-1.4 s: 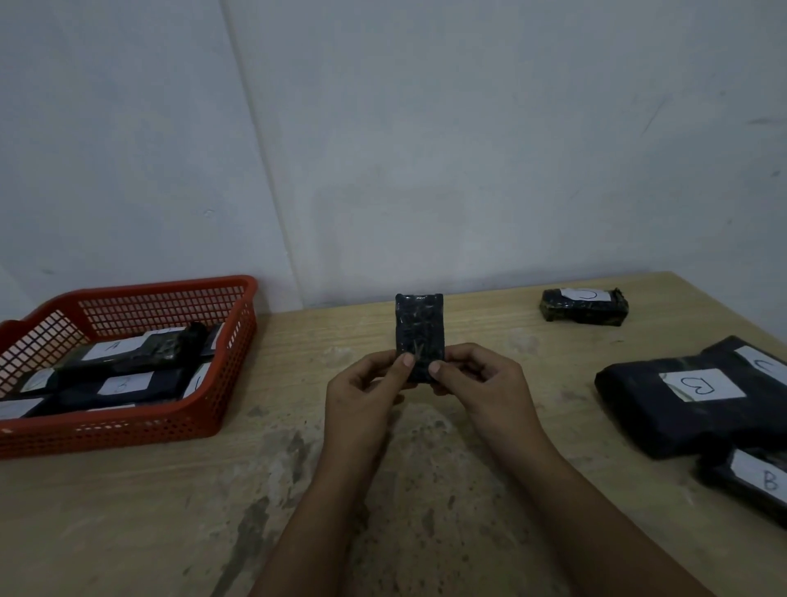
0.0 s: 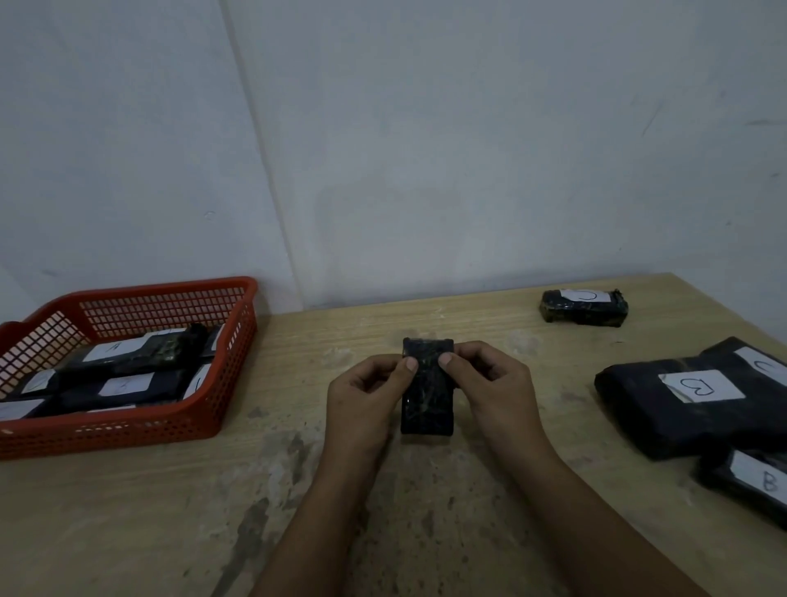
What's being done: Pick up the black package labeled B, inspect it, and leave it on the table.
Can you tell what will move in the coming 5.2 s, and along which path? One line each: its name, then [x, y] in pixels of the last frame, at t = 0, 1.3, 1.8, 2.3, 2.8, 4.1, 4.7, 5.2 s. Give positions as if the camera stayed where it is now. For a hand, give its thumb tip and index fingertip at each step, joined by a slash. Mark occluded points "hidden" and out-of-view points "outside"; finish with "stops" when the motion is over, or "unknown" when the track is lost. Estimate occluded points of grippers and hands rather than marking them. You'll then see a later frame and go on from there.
small flat black package labeled B: [428, 386] [418, 325] [419, 325] [414, 361] [433, 378] [422, 336] [429, 328] [447, 350]
left hand: [408, 363]/[413, 363] [417, 362]/[410, 344] [417, 366]/[417, 348] [410, 367]/[411, 352] [433, 386]/[431, 357] [418, 365]/[399, 309] [414, 361]/[413, 341] [436, 381]/[427, 351]
right hand: [445, 356]/[442, 363] [432, 366]/[443, 331] [436, 366]/[434, 340] [426, 371]/[425, 359] [443, 371]/[435, 351] [435, 356]/[439, 337] [440, 356]/[438, 349] [449, 352]/[451, 341]

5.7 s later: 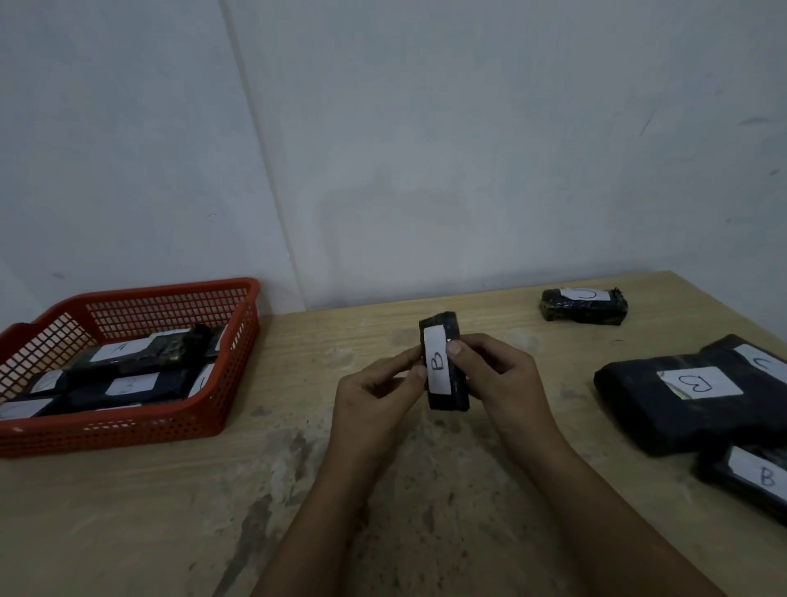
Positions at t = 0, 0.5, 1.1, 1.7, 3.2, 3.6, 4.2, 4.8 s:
small flat black package labeled B: [444, 361] [426, 354] [403, 377] [176, 477] [4, 513] stops
large thick black package labeled B: [694, 400] [694, 400] [694, 400] [694, 400] [694, 400] [694, 400] [703, 403] [461, 360]
left hand: [422, 371]/[419, 342] [423, 378]/[401, 321] [384, 397]/[389, 353] outside [132, 548]/[143, 460] [483, 464]/[463, 432] [675, 399]/[625, 413] [418, 372]/[390, 343]
right hand: [454, 347]/[444, 344] [446, 357]/[455, 317] [419, 406]/[427, 355] [152, 524]/[179, 455] [215, 493]/[247, 430] [530, 446]/[530, 413] [703, 397]/[742, 373] [528, 366]/[539, 340]

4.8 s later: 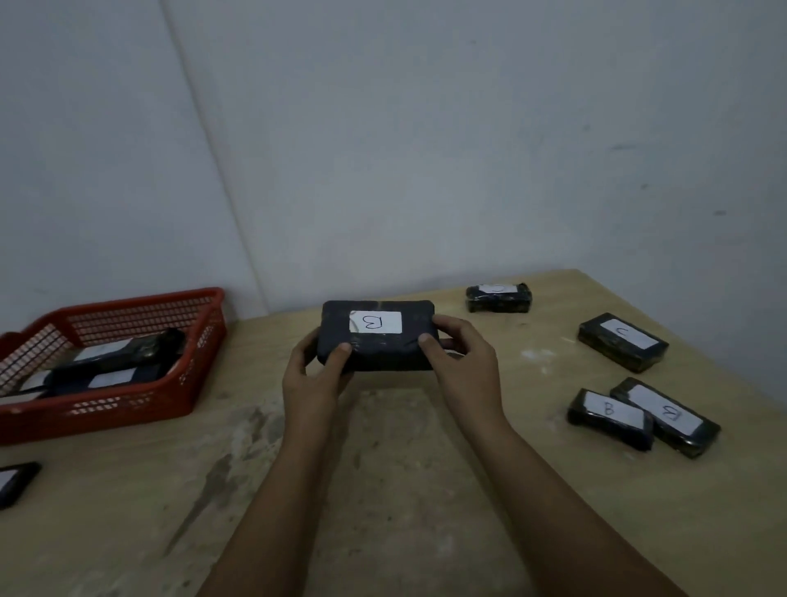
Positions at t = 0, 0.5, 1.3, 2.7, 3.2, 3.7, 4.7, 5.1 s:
large thick black package labeled B: [378, 335] [355, 365] [365, 336] [359, 338] [369, 331] [374, 339] [375, 393] [374, 414]
left hand: [344, 345]/[325, 327] [293, 338]/[298, 338] [298, 347]/[303, 341] [354, 372]/[332, 336] [344, 365]/[337, 342] [334, 359]/[341, 344] [327, 349]/[340, 361] [327, 347]/[346, 359]
right hand: [427, 336]/[434, 316] [367, 367]/[368, 350] [384, 338]/[390, 331] [379, 354]/[389, 342] [386, 351]/[376, 352] [386, 351]/[380, 347] [370, 349]/[370, 359] [376, 348]/[369, 368]

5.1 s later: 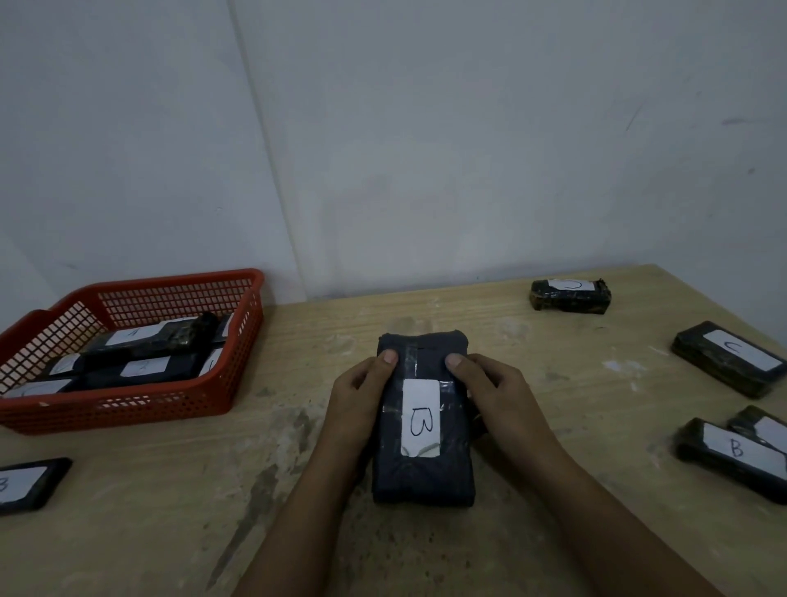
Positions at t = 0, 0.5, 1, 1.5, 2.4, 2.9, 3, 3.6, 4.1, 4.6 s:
large thick black package labeled B: [423, 417] [427, 434] [429, 376] [430, 341] [428, 349] [427, 335] [429, 334] [426, 329] [430, 355] [435, 365]
left hand: [394, 352]/[409, 365] [397, 349]/[417, 370] [388, 326]/[397, 324] [398, 348]/[386, 314] [402, 357]/[398, 340] [406, 359]/[407, 362] [402, 362]/[405, 357] [412, 371]/[407, 360] [403, 368]/[398, 354] [409, 365]/[405, 352]
right hand: [451, 357]/[440, 379] [460, 345]/[454, 399] [450, 350]/[453, 330] [442, 366]/[466, 307] [469, 349]/[463, 332] [459, 352]/[475, 319] [451, 357]/[449, 344] [451, 362]/[448, 361] [461, 355]/[451, 354] [461, 353]/[468, 320]

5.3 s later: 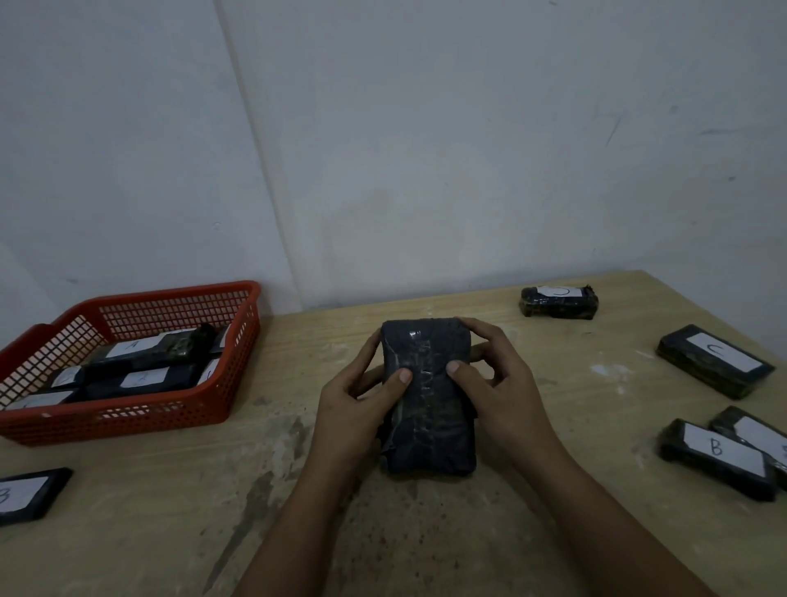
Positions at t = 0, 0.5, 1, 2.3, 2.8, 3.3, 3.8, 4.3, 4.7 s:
large thick black package labeled B: [428, 396] [434, 418] [431, 425] [408, 338] [420, 332] [427, 354] [423, 382] [416, 405] [432, 398]
left hand: [403, 368]/[378, 325] [402, 359]/[414, 367] [390, 352]/[408, 364] [411, 353]/[394, 342] [417, 367]/[396, 337] [422, 374]/[406, 357] [421, 367]/[403, 361] [391, 348]/[401, 347] [417, 343]/[414, 330]
right hand: [454, 358]/[459, 320] [460, 356]/[461, 341] [451, 352]/[449, 345] [417, 387]/[433, 327] [442, 375]/[440, 348] [440, 371]/[452, 334] [435, 370]/[443, 342] [432, 364]/[434, 337] [449, 344]/[436, 335]

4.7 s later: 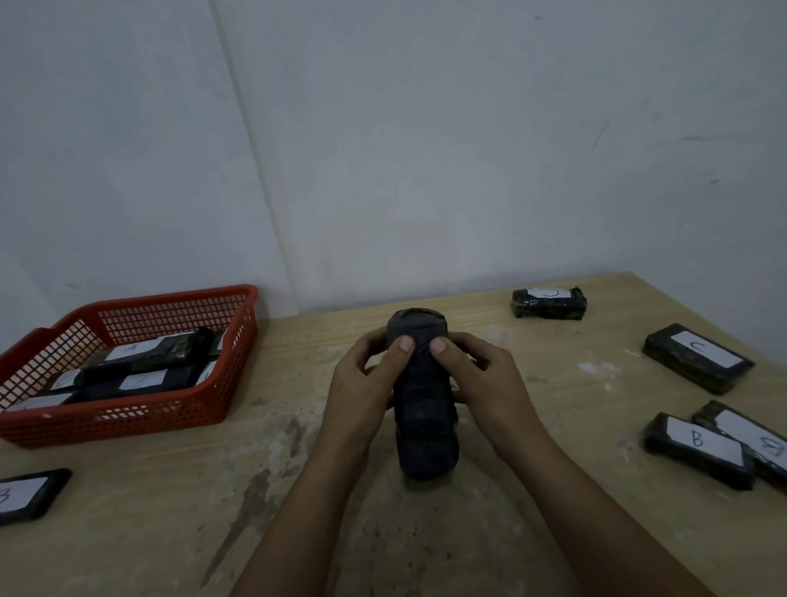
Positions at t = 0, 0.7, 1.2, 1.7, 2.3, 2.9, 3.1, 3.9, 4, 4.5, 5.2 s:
large thick black package labeled B: [423, 394] [403, 324] [417, 298] [410, 309] [413, 325] [403, 301] [400, 307] [414, 330] [414, 337] [373, 368] [342, 397]
left hand: [408, 341]/[406, 329] [404, 335]/[377, 282] [411, 316]/[382, 276] [402, 334]/[383, 293] [397, 332]/[383, 301] [400, 326]/[364, 289] [400, 326]/[382, 305] [398, 336]/[379, 303] [381, 331]/[366, 304] [359, 358]/[355, 343] [317, 371]/[307, 361]
right hand: [438, 341]/[427, 334] [419, 322]/[427, 273] [422, 322]/[443, 266] [429, 324]/[439, 281] [432, 319]/[437, 297] [420, 333]/[431, 303] [422, 343]/[430, 312] [453, 337]/[421, 340] [460, 337]/[422, 340] [400, 399]/[440, 286] [356, 446]/[376, 324]

